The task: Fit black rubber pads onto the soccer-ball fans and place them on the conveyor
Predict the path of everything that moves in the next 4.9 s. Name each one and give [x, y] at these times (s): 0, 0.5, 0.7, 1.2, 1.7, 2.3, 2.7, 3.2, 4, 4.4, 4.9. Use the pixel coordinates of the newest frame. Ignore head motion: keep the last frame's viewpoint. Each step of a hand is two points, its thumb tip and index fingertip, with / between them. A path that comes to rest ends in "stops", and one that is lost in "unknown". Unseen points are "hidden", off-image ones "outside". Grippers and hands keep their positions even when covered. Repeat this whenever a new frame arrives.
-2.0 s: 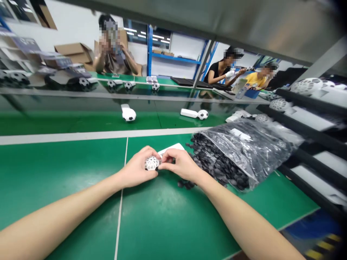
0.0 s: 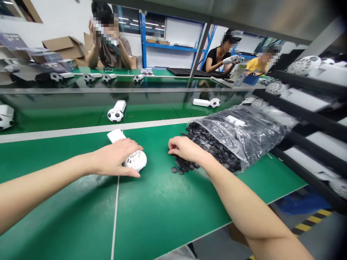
white soccer-ball handheld fan: [132, 155] [142, 155] [145, 151] [144, 152] [145, 151] [144, 150] [145, 151] [145, 151] [144, 149] [143, 151] [147, 149]
black pentagonal rubber pad: hidden hidden hidden [149, 157] [149, 157] [143, 154] [143, 154] [143, 154] [143, 155] [140, 157] hidden
black pentagonal rubber pad: hidden hidden hidden hidden hidden hidden hidden hidden [152, 156] [150, 159] [143, 159]
left hand: [136, 178]/[143, 154] [156, 162]/[143, 149] [156, 159]/[149, 138] [155, 162]/[151, 140] [154, 159]/[152, 143] [136, 151]/[154, 141] [137, 150]/[156, 142] [137, 150]/[155, 141] [156, 160]/[153, 144] [153, 164]/[154, 144] [149, 164]/[159, 150]
right hand: [170, 152]/[172, 152] [172, 150]/[172, 152] [172, 147]/[171, 150] [151, 158]/[154, 158] [149, 159]/[150, 144] [175, 144]/[174, 145] [170, 143]/[163, 146] [165, 140]/[160, 141] [153, 156]/[153, 144] [159, 159]/[161, 153] [167, 160]/[165, 160]

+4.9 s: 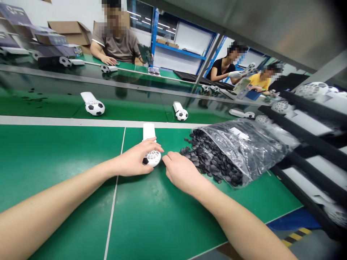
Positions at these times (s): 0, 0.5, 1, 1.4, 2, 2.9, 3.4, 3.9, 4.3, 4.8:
black pentagonal rubber pad: hidden [163, 157] [153, 165] [153, 162] hidden hidden hidden hidden hidden hidden
left hand: [151, 167]/[163, 154] [156, 169]/[161, 155] [157, 172]/[163, 151] [155, 167]/[165, 148] [158, 167]/[158, 151] [145, 164]/[161, 150] [155, 163]/[159, 149] [154, 165]/[159, 148] [153, 162]/[159, 149] [147, 155]/[152, 139]
right hand: [170, 166]/[167, 165] [166, 160]/[162, 158] [156, 164]/[153, 166] [154, 163]/[158, 157] [190, 148]/[189, 150] [163, 154]/[157, 155] [154, 159]/[154, 159] [154, 159]/[154, 160] [154, 159]/[156, 160] [160, 152]/[161, 151]

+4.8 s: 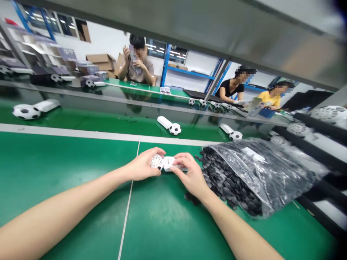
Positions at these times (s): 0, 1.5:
white soccer-ball handheld fan: [163, 163] [193, 125]
left hand: [159, 169]/[164, 154] [131, 123]/[121, 112]
right hand: [171, 167]/[173, 166] [163, 181]/[165, 179]

